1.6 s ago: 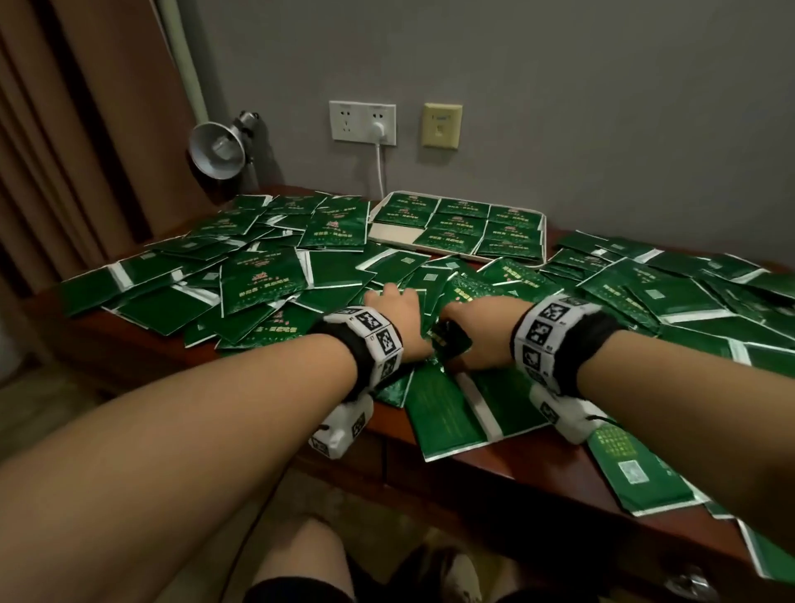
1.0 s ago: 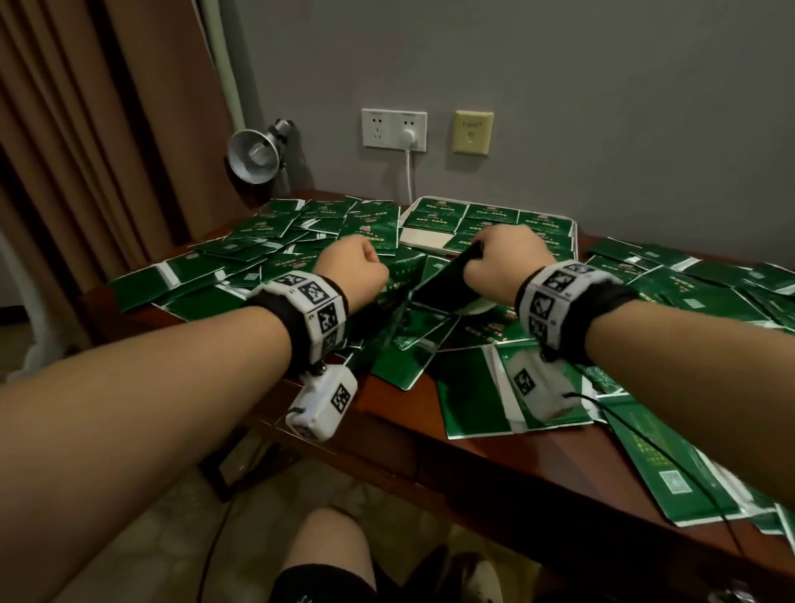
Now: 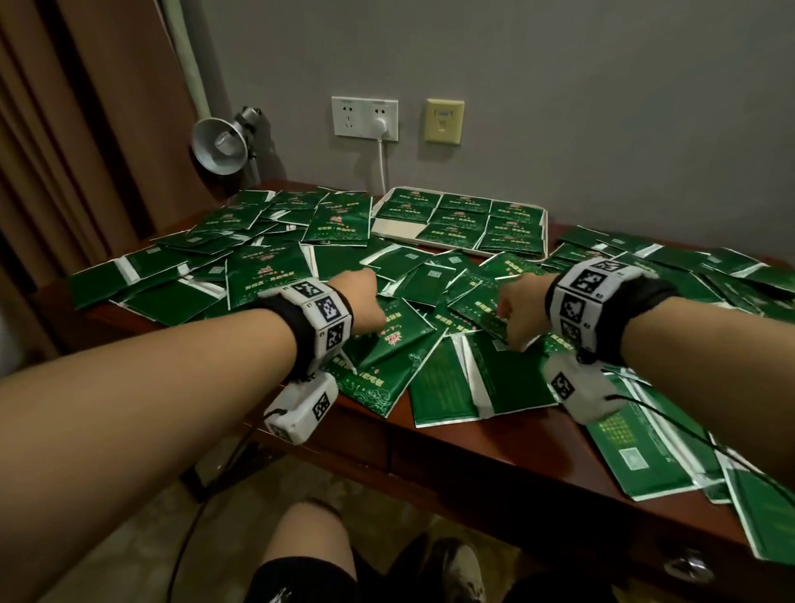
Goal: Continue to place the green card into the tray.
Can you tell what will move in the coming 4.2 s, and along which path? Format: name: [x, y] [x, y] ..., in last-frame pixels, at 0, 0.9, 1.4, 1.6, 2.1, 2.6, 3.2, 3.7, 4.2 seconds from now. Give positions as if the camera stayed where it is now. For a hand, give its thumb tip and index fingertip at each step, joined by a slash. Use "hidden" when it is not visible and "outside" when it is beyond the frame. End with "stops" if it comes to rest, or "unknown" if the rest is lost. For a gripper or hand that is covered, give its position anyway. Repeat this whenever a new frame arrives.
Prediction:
green packet: [388, 326] [426, 345] [443, 326] [431, 302] [415, 216] [408, 225] [398, 223] [409, 225] [398, 223]
green packet: [487, 311] [462, 299] [481, 289] [480, 282] [475, 227] [438, 228] [438, 230] [437, 228] [435, 224]
green packet: [339, 218] [339, 218] [339, 218] [339, 218] hidden hidden [357, 179] hidden hidden
left hand: [381, 320]/[370, 297] [443, 315]/[380, 297] [426, 357]/[418, 300] [402, 335]/[430, 262] [396, 229]/[426, 188] [381, 233]/[406, 221] [376, 232]/[365, 220] [410, 233]/[424, 218] [408, 230]/[415, 220]
right hand: [507, 338]/[513, 321] [473, 324]/[475, 290] [496, 315]/[497, 282] [495, 299]/[499, 266] [486, 245]/[489, 221] [452, 240]/[449, 232] [451, 239]/[450, 232] [452, 238]/[450, 231] [446, 239]/[442, 227]

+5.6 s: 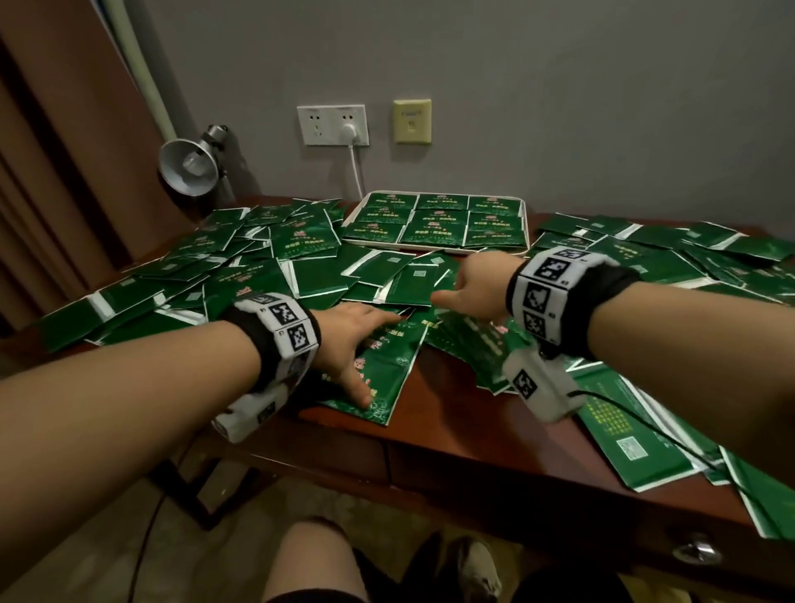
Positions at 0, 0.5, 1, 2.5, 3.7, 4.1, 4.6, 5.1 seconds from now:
green packet: [379, 367] [383, 316] [395, 338] [449, 216] hidden [436, 218] stops
green packet: [475, 342] [457, 328] [449, 329] [484, 236] hidden [499, 234] stops
green packet: hidden hidden hidden hidden [427, 238] [427, 305] [457, 324] [444, 325]
green packet: hidden hidden hidden hidden hidden [553, 328] [531, 317] [519, 298]
left hand: [370, 400]/[396, 315] [399, 307]/[384, 294] [393, 373]/[386, 307] [439, 229]/[445, 197] [450, 242]/[388, 253] [421, 285]/[426, 282] [459, 377]/[446, 296] [444, 379]/[442, 291]
right hand: [427, 294]/[471, 307] [469, 364]/[473, 297] [466, 362]/[459, 302] [494, 249]/[485, 229] [440, 237]/[448, 240] [530, 304]/[517, 282] [522, 349]/[564, 300] [509, 283]/[505, 263]

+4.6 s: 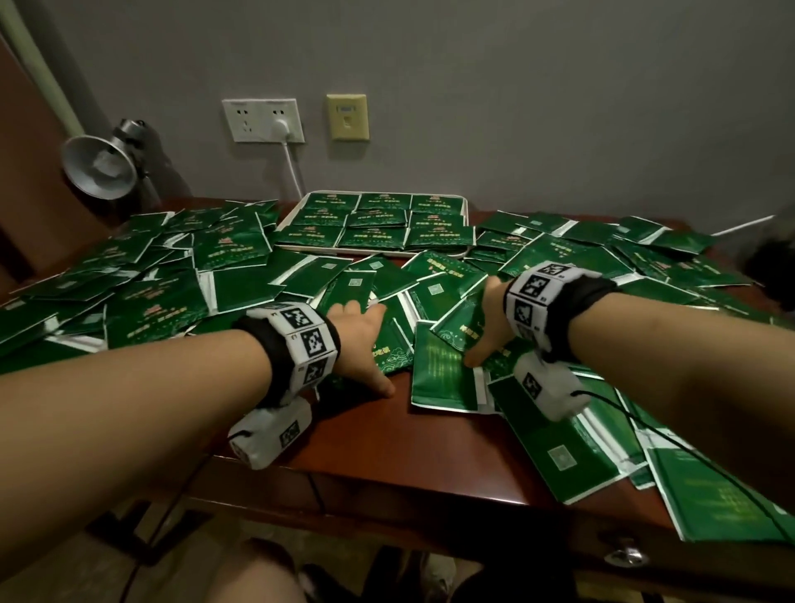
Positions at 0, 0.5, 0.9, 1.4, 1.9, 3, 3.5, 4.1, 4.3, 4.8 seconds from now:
green packet: [385, 338] [370, 339] [349, 320] [321, 254] [322, 226] [309, 233] [295, 233] [304, 235] stops
green packet: [466, 323] [450, 306] [414, 333] [395, 286] [351, 186] [307, 209] [313, 213] [319, 217] stops
left hand: [394, 392]/[381, 305] [376, 396]/[374, 300] [346, 361]/[347, 290] [316, 296]/[323, 237] [311, 259]/[324, 219] [274, 247]/[261, 223] [244, 233]/[250, 228] [312, 264]/[314, 245] [355, 328]/[350, 294] [427, 393]/[420, 325]
right hand: [458, 357]/[500, 303] [440, 290]/[437, 269] [427, 375]/[435, 319] [409, 316]/[418, 288] [359, 204]/[373, 190] [301, 228]/[323, 211] [294, 247]/[300, 226] [327, 258]/[325, 229] [387, 312]/[395, 280] [451, 421]/[458, 332]

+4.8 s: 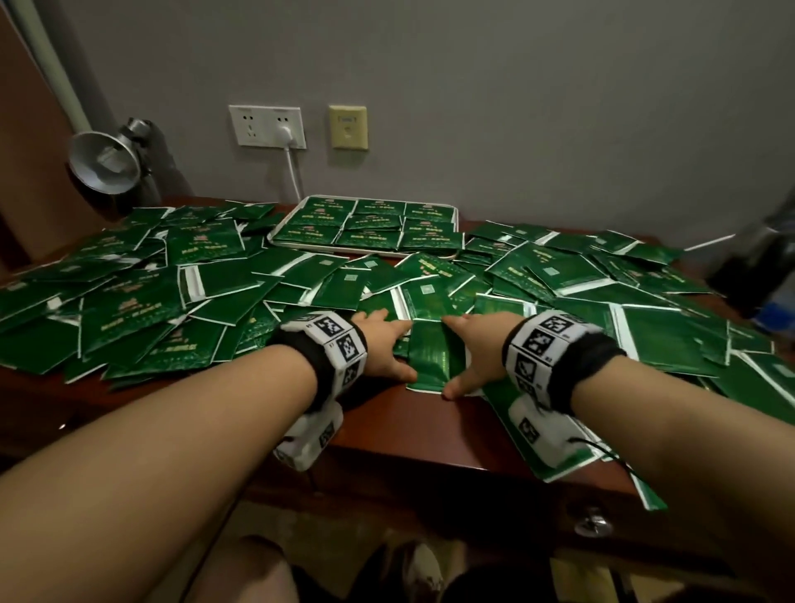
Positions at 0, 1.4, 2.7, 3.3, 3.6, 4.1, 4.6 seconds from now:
green packet: [388, 317] [388, 340] [337, 353] [347, 324] [349, 296] [369, 234] [381, 234]
green packet: [435, 352] [469, 391] [414, 374] [411, 404] [404, 402] [444, 218] [413, 207]
left hand: [415, 377]/[411, 317] [367, 314]/[362, 318] [342, 407]/[328, 324] [337, 373]/[336, 304] [343, 343]/[334, 272] [359, 268]/[363, 218] [373, 256]/[378, 219]
right hand: [437, 402]/[446, 324] [456, 355]/[451, 331] [430, 329]/[441, 317] [423, 431]/[410, 372] [431, 440]/[405, 364] [454, 250]/[456, 216] [424, 231]/[424, 212]

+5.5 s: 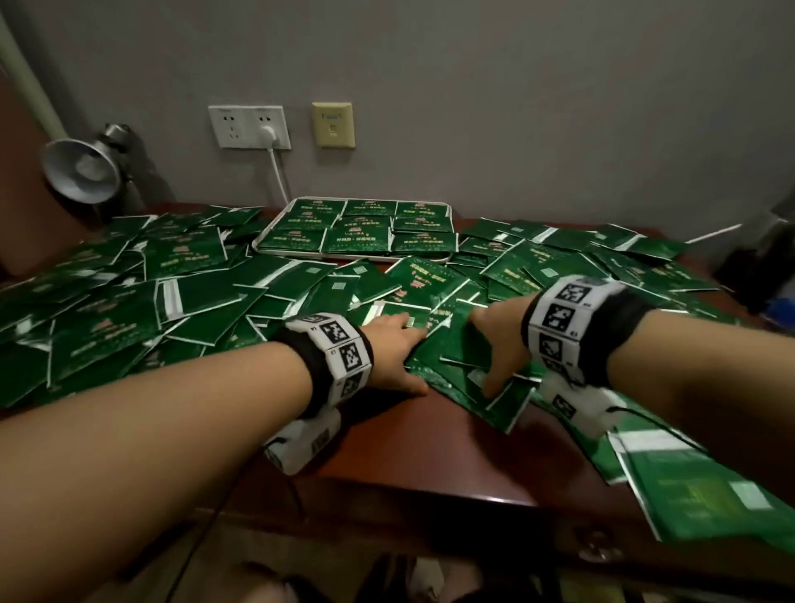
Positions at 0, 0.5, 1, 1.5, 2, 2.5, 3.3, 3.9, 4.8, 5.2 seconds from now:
green packet: [404, 326] [396, 365] [323, 370] [352, 365] [328, 351] [328, 377] [328, 313] [368, 192] [364, 208] [364, 208]
green packet: [466, 348] [437, 347] [434, 341] [429, 372] [458, 342] [417, 389] [429, 316] [424, 187] [422, 209] [422, 209]
green packet: hidden hidden hidden hidden hidden hidden hidden hidden [476, 372] [443, 377]
left hand: [427, 388]/[426, 325] [396, 366]/[397, 347] [296, 336]/[288, 341] [356, 392]/[331, 353] [301, 323]/[336, 328] [369, 378]/[311, 349] [320, 355]/[303, 305] [361, 212]/[358, 172] [357, 253]/[365, 225] [406, 412]/[407, 344]
right hand: [481, 393]/[484, 350] [457, 324]/[448, 312] [443, 326]/[467, 339] [423, 394]/[456, 361] [443, 306]/[464, 311] [436, 419]/[427, 352] [442, 361]/[437, 299] [430, 211]/[432, 178] [418, 264]/[404, 236] [428, 440]/[453, 350]

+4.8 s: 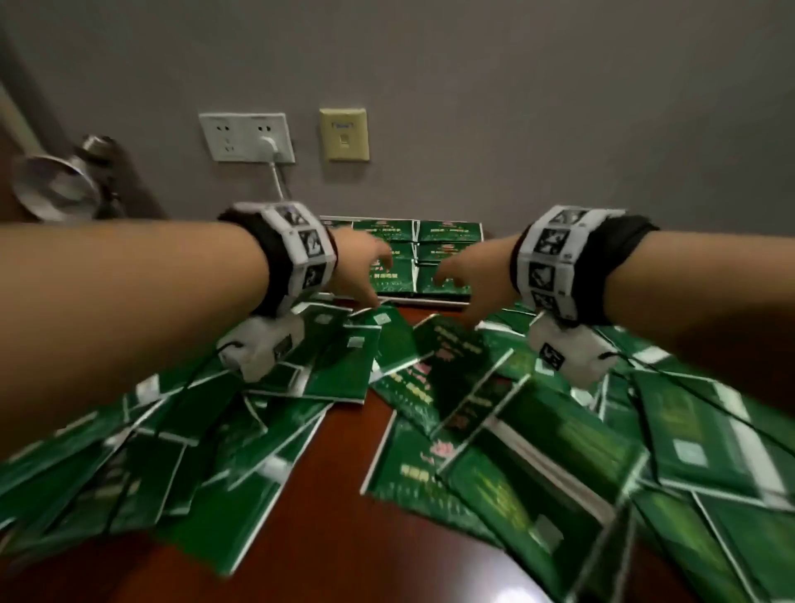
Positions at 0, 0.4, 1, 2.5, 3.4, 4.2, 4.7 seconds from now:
green packet: hidden [459, 443] [456, 473] [439, 441] [378, 434] [356, 351] [464, 269]
green packet: [540, 472] [497, 479] [532, 501] [532, 413] [468, 493] [461, 395] [491, 204]
left hand: [379, 305]/[388, 264] [456, 548]/[448, 434] [460, 548]/[442, 445] [451, 432]/[456, 430] [391, 507]/[355, 395] [351, 409]/[341, 322] [450, 305]/[449, 257]
right hand: [458, 322]/[438, 281] outside/[510, 445] [527, 527]/[512, 494] [561, 407]/[570, 411] [507, 576]/[467, 444] [491, 466]/[471, 370] [490, 245]/[507, 200]

